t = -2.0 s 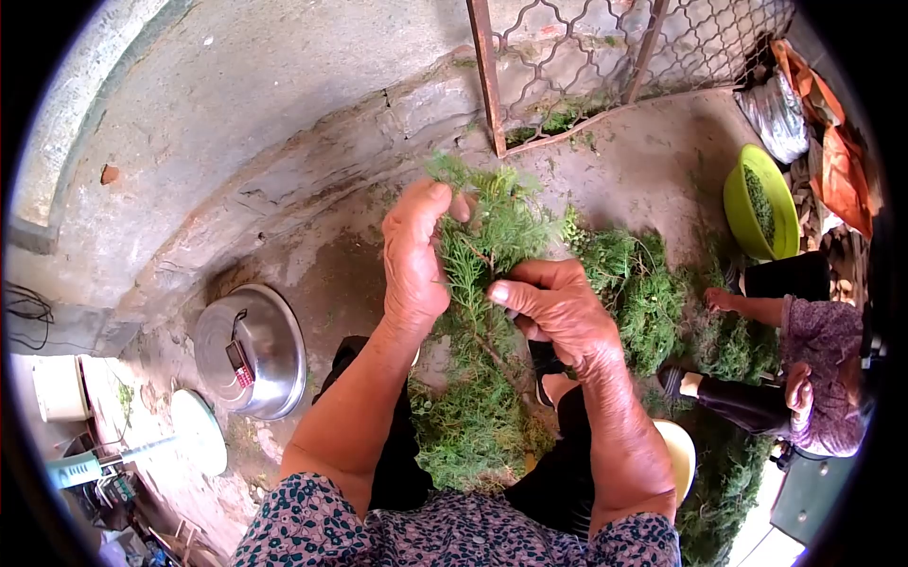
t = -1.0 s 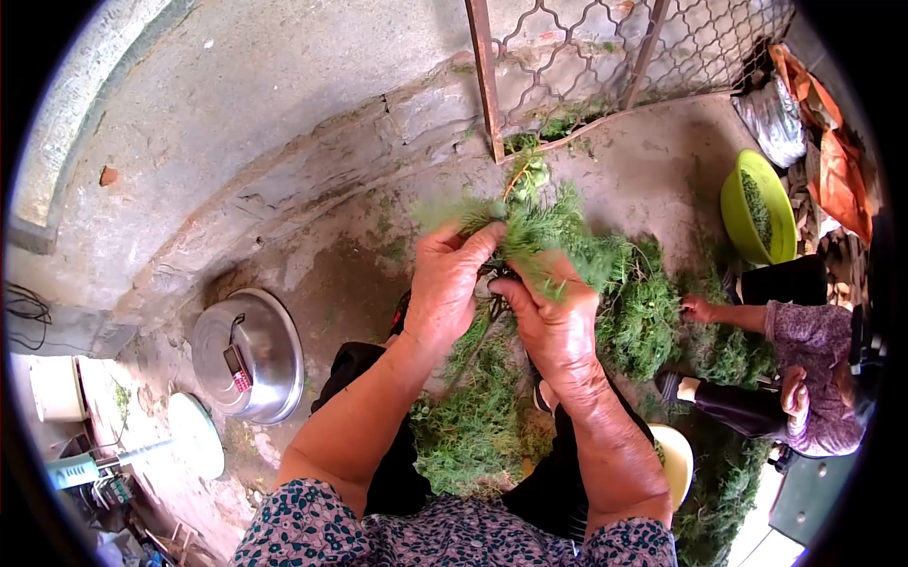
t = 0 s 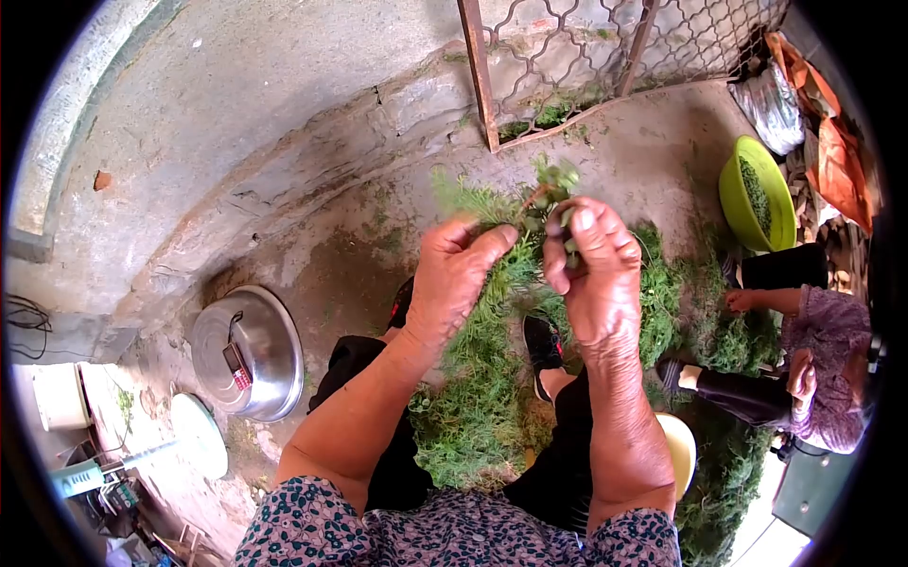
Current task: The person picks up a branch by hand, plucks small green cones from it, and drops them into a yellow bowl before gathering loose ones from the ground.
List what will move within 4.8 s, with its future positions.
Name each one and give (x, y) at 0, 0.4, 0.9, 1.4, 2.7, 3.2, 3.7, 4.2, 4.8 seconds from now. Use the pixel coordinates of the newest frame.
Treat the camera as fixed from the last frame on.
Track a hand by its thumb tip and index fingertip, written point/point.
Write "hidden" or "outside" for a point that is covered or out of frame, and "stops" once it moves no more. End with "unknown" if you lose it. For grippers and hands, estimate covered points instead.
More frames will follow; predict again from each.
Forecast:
green cypress branch: (502, 248) (512, 240) (509, 248) (492, 260) (495, 282) (503, 273) (471, 262) (456, 274) (493, 289)
left hand: (509, 234)/(510, 239) (507, 233)/(505, 239) (518, 234)/(524, 232) (494, 220)/(503, 227) (511, 240)/(517, 245) (499, 229)/(509, 238) (435, 198)/(452, 194) (423, 206)/(442, 202) (501, 245)/(500, 234)
right hand: (577, 215)/(567, 208) (539, 231)/(539, 221) (534, 240)/(534, 226) (556, 223)/(550, 225) (528, 247)/(523, 231) (554, 225)/(552, 217) (690, 296)/(686, 282) (665, 475)/(666, 471) (597, 289)/(609, 268)

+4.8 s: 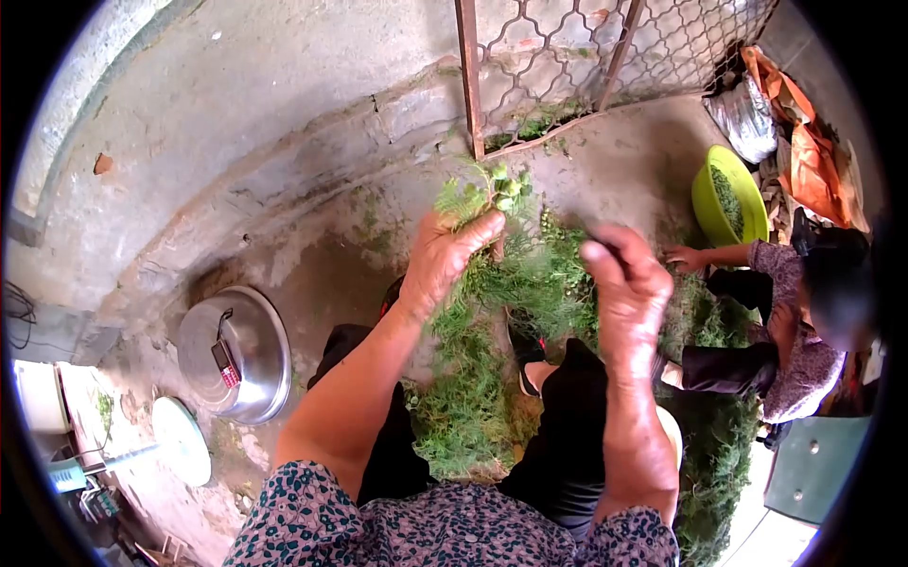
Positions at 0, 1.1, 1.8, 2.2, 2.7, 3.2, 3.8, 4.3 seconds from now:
green cypress branch: (497, 255) (513, 268) (507, 270) (515, 274) (510, 277) (500, 294) (508, 285) (511, 267)
left hand: (504, 216)/(501, 210) (524, 228)/(524, 234) (513, 232)/(514, 237) (524, 237)/(527, 237) (522, 237)/(519, 252) (523, 251)/(525, 255) (528, 230)/(523, 241) (510, 226)/(509, 233)
right hand: (584, 250)/(593, 231) (549, 208)/(548, 206) (603, 192)/(604, 193) (549, 207)/(538, 206) (597, 193)/(597, 195) (553, 208)/(523, 213) (549, 210)/(540, 207) (544, 226)/(546, 206)

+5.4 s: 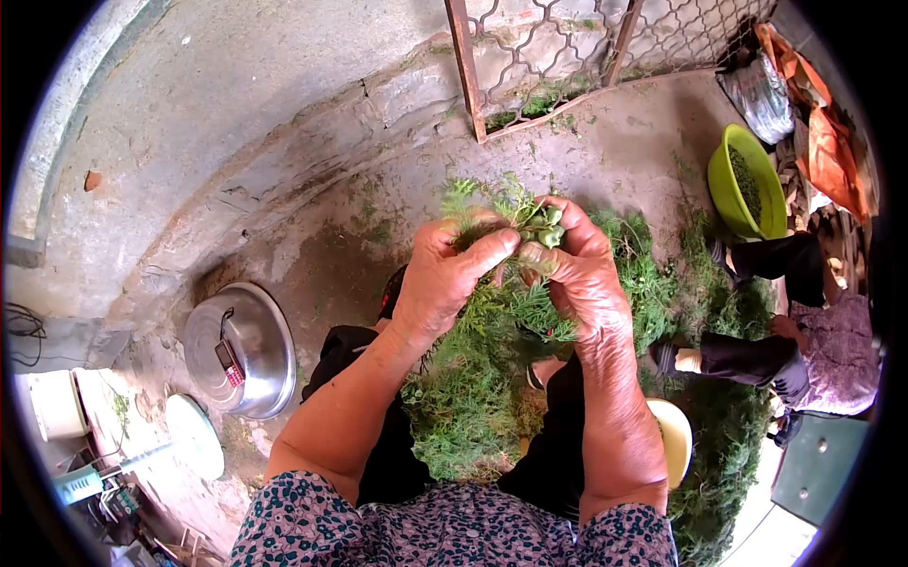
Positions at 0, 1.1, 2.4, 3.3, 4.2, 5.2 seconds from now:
green cypress branch: (504, 276) (489, 274) (508, 277) (506, 284) (483, 291) (431, 272)
left hand: (512, 237)/(517, 243) (514, 235)/(513, 240) (531, 238)/(529, 238) (538, 257)/(539, 255) (493, 217)/(501, 226) (356, 208)/(374, 207)
right hand: (529, 237)/(534, 203) (532, 246)/(528, 223) (552, 245)/(552, 220) (570, 226)/(551, 229) (572, 226)/(566, 219) (678, 472)/(681, 461)

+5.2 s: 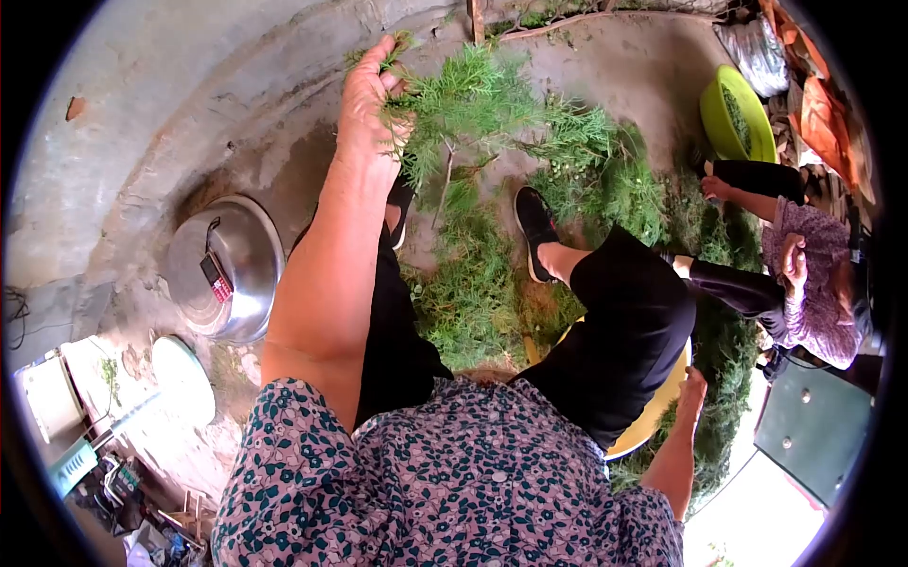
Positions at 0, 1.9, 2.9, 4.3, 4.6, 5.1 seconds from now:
left hand: (386, 46)/(401, 52) (361, 60)/(372, 64) (289, 158)/(301, 161) (378, 121)/(385, 129) (433, 115)/(433, 120) (570, 86)/(568, 91)
right hand: (684, 376)/(686, 366) (660, 427)/(660, 421) (588, 369)/(588, 365) (578, 379)/(577, 378) (575, 363)/(574, 362) (570, 329)/(568, 325)

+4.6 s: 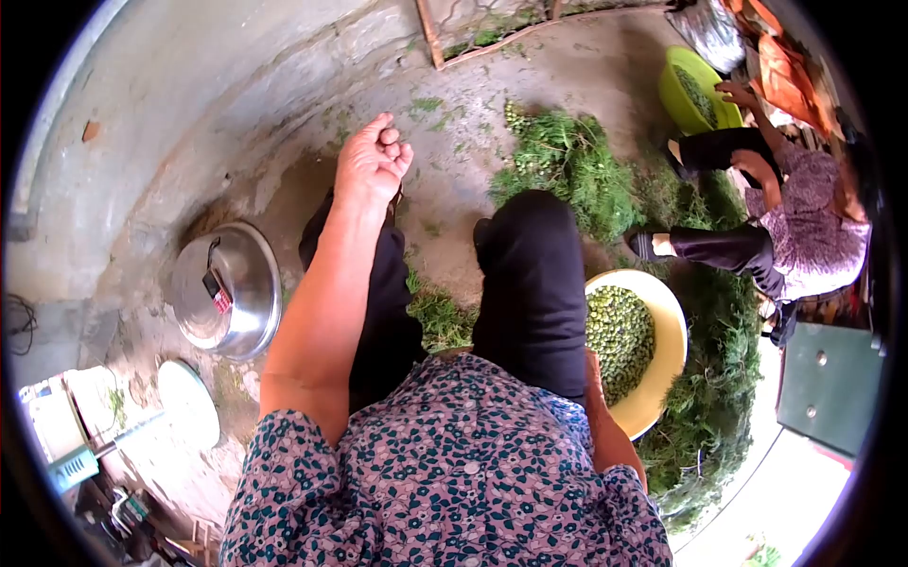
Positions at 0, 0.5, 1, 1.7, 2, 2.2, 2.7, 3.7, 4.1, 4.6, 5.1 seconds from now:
leafy cypress branch bunch: (575, 170) (575, 170) (575, 170) (570, 153) (571, 143) (572, 136) (581, 154) (580, 157) (571, 141) stops
left hand: (383, 114)/(384, 119) (492, 73)/(492, 78) (506, 58)/(507, 62) (493, 68)/(502, 78) (492, 69)/(502, 78) (496, 72)/(506, 80) (494, 74)/(504, 82) (482, 67)/(490, 74) (479, 70)/(486, 78) (466, 64)/(475, 74) (480, 68)/(486, 78)
right hand: (564, 347)/(564, 348) (551, 311)/(549, 309) (555, 223)/(551, 220) (555, 171)/(558, 172) (564, 161)/(560, 162) (588, 153)/(583, 153) (599, 186)/(594, 186) (555, 182)/(560, 173) (523, 187)/(536, 172) (494, 177)/(517, 157) (495, 168)/(504, 153)

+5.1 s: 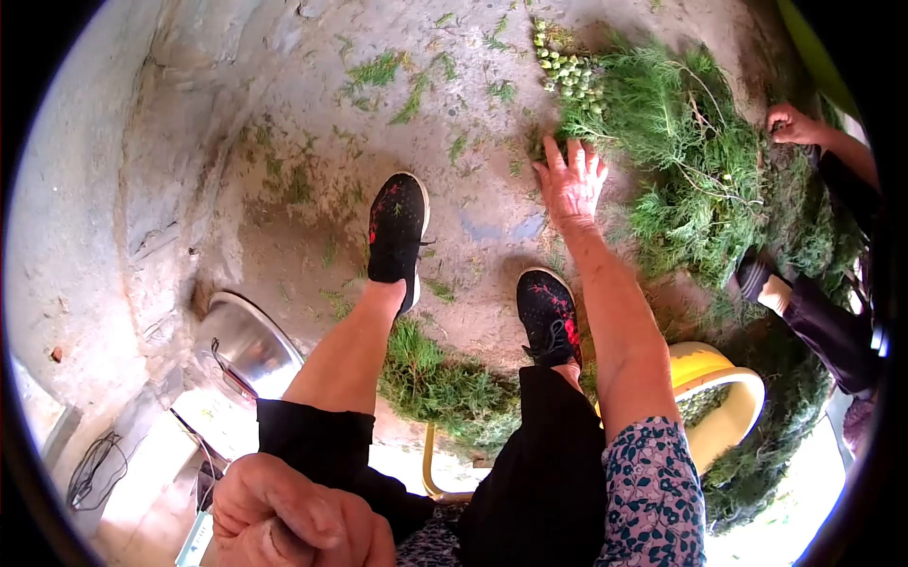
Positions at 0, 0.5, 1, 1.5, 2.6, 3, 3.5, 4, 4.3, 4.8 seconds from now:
handful of small green cones: (565, 153) (587, 263) hidden hidden hidden hidden hidden hidden hidden hidden
left hand: (265, 540)/(318, 516) (249, 553)/(287, 529) unknown
right hand: (536, 167)/(548, 136) (567, 139)/(573, 130) unknown

